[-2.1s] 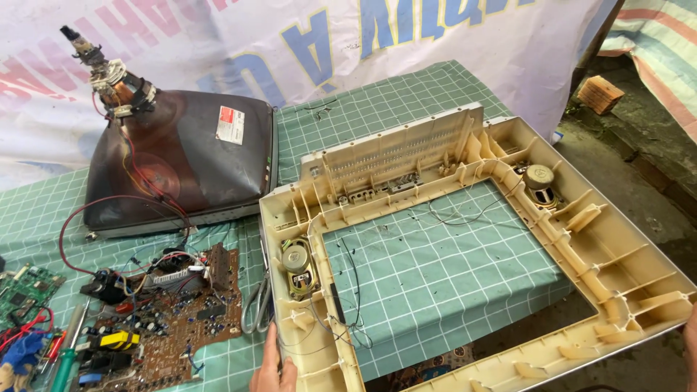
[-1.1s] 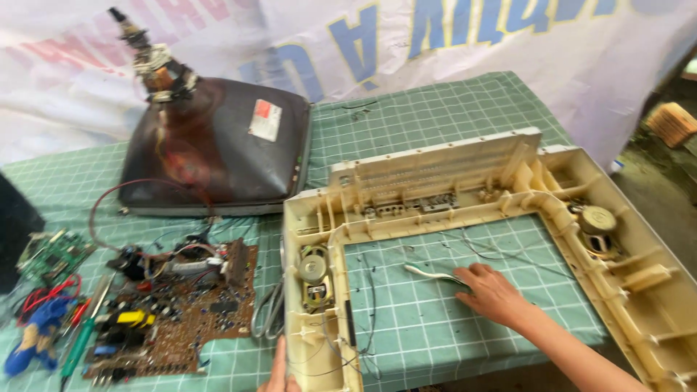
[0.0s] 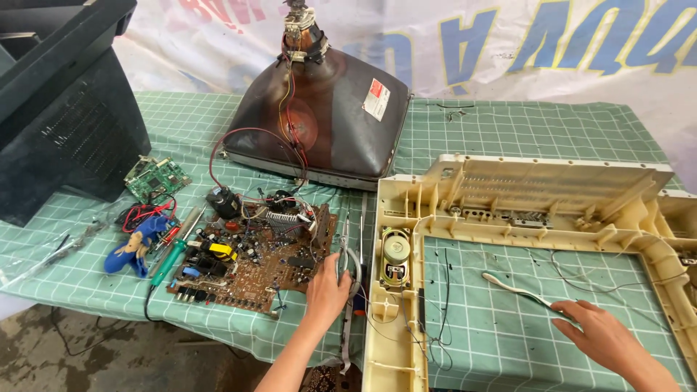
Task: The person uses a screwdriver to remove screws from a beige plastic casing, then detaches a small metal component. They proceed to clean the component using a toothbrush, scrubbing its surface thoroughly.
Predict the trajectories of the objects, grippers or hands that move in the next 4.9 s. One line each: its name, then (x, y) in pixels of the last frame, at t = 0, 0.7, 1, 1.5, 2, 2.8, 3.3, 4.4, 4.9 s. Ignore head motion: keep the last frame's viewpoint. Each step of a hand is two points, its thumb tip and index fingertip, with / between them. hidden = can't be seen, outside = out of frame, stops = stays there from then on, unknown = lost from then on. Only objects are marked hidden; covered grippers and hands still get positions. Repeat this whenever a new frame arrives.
blue and orange screwdriver: hidden (358, 286) (358, 286) (356, 227) (383, 219) (621, 210) (598, 203) (586, 187) (578, 188)
left hand: (346, 275)/(340, 257) (354, 241)/(353, 245) (353, 235)/(353, 243) (348, 207)/(354, 215) (345, 201)/(355, 202) (451, 265)/(447, 234) (438, 267)/(430, 237) (438, 269)/(428, 246) (437, 269)/(427, 249)
right hand: (557, 321)/(553, 309) (556, 325)/(550, 311) (564, 328)/(558, 316) (560, 326)/(554, 314) (542, 311)/(539, 280) (638, 210)/(644, 202) (606, 203)/(616, 196) (602, 190)/(598, 169) (577, 169)/(619, 176)

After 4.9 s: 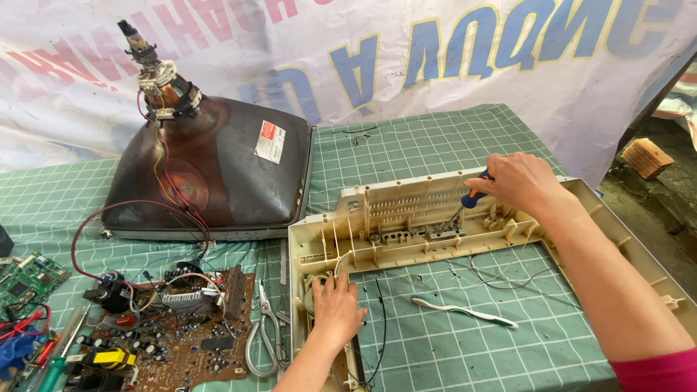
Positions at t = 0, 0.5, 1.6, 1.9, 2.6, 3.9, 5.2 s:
right hand: (465, 182)/(501, 181) (467, 186)/(478, 180) (458, 177)/(488, 181) (474, 185)/(468, 184) (482, 195)/(465, 181) (490, 204)/(473, 189) (478, 196)/(485, 181)

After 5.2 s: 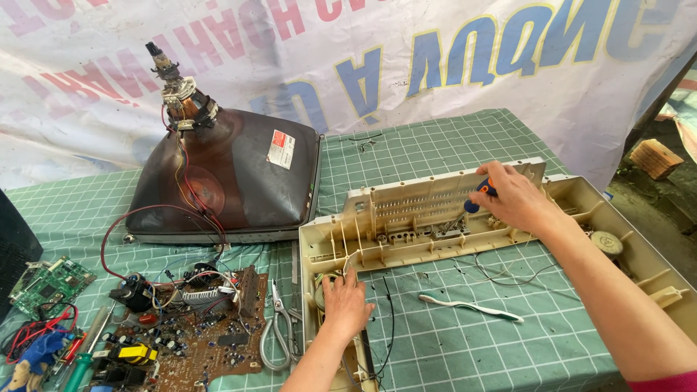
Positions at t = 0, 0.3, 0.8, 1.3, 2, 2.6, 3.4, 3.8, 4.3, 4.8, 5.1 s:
blue and orange screwdriver: (472, 205) (472, 206) (476, 207) (477, 208) (479, 211) (479, 211) (484, 216) (490, 223) (498, 244) (514, 246) (534, 239)
left hand: (374, 306)/(361, 291) (374, 306)/(361, 291) (374, 305)/(361, 291) (375, 305)/(361, 291) (374, 306)/(362, 291) (374, 305)/(361, 292) (375, 305)/(361, 292) (375, 306)/(361, 293) (376, 305)/(363, 285) (436, 250)/(429, 246) (433, 239)/(439, 242)
right hand: (477, 194)/(484, 179) (480, 202)/(479, 191) (479, 198)/(485, 183) (483, 199)/(484, 187) (489, 204)/(491, 194) (490, 207)/(489, 191) (501, 215)/(502, 191) (512, 229)/(510, 208) (512, 247)/(518, 232) (534, 248)/(541, 235) (561, 243)/(567, 229)

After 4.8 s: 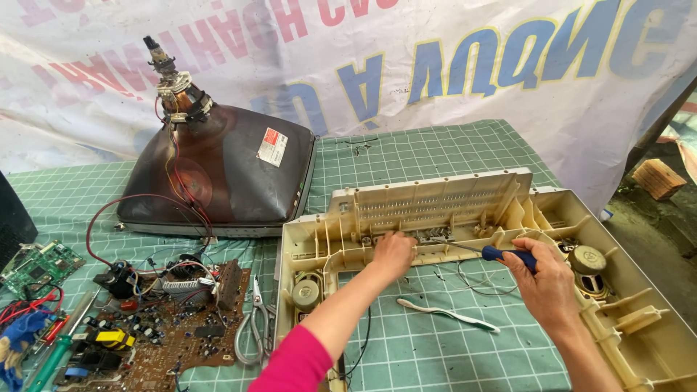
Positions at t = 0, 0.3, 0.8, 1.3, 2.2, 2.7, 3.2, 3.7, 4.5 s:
blue and orange screwdriver: (490, 253) (507, 247) (521, 242) (506, 250) (492, 238) (483, 232) (483, 231) (466, 225) (461, 205)
left hand: (417, 254)/(410, 250) (417, 244)/(423, 247) (418, 235)/(429, 230) (392, 281)/(386, 286) (359, 315)/(349, 313) stops
right hand: (508, 255)/(517, 243) (533, 251)/(541, 238) (551, 248)/(558, 235) (533, 251)/(539, 239) (509, 231)/(512, 228) (493, 225)/(497, 222) (494, 224)/(499, 222) (473, 219)/(473, 219) (460, 183)/(476, 183)

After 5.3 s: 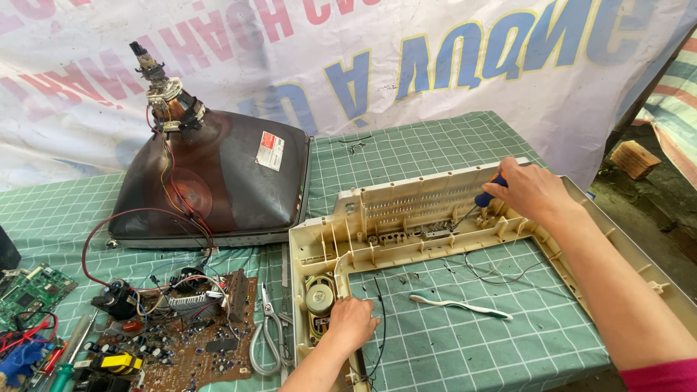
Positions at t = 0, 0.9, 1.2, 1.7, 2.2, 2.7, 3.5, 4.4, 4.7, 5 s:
right hand: (485, 185)/(511, 179) (483, 185)/(500, 183) (497, 197)/(491, 186) (484, 188)/(496, 185) (487, 178)/(512, 181) (482, 190)/(485, 179) (482, 189)/(490, 179) (496, 198)/(497, 185) (502, 208)/(492, 192) (488, 200)/(502, 187)

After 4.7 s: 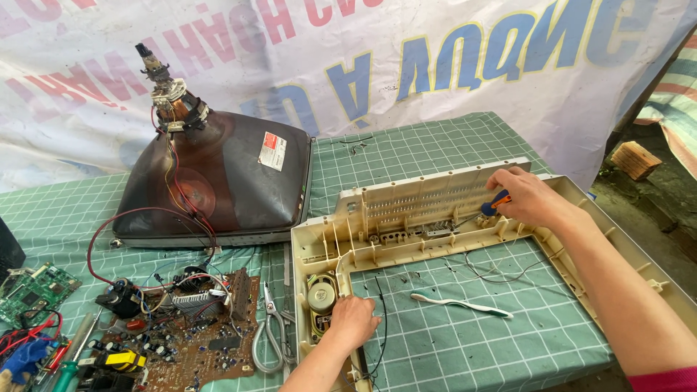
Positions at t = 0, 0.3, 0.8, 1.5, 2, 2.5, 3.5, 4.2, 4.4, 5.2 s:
blue and orange screwdriver: (488, 208) (491, 209) (486, 204) (488, 202) (489, 199) (490, 198) (490, 203) (496, 213) (503, 215) (502, 221)
left hand: (381, 320)/(368, 317) (380, 319)/(368, 316) (381, 320)/(368, 318) (382, 321)/(369, 321) (380, 322)/(368, 319) (379, 322)/(367, 320) (381, 322)/(369, 320) (457, 255)/(453, 239) (474, 238)/(477, 210) (494, 231)/(493, 223)
right hand: (502, 208)/(492, 193) (488, 200)/(502, 188) (486, 190)/(500, 190) (500, 197)/(499, 186) (493, 192)/(500, 183) (491, 184)/(498, 175) (488, 197)/(502, 187) (514, 217)/(506, 198) (505, 216)/(506, 198) (491, 228)/(504, 205)

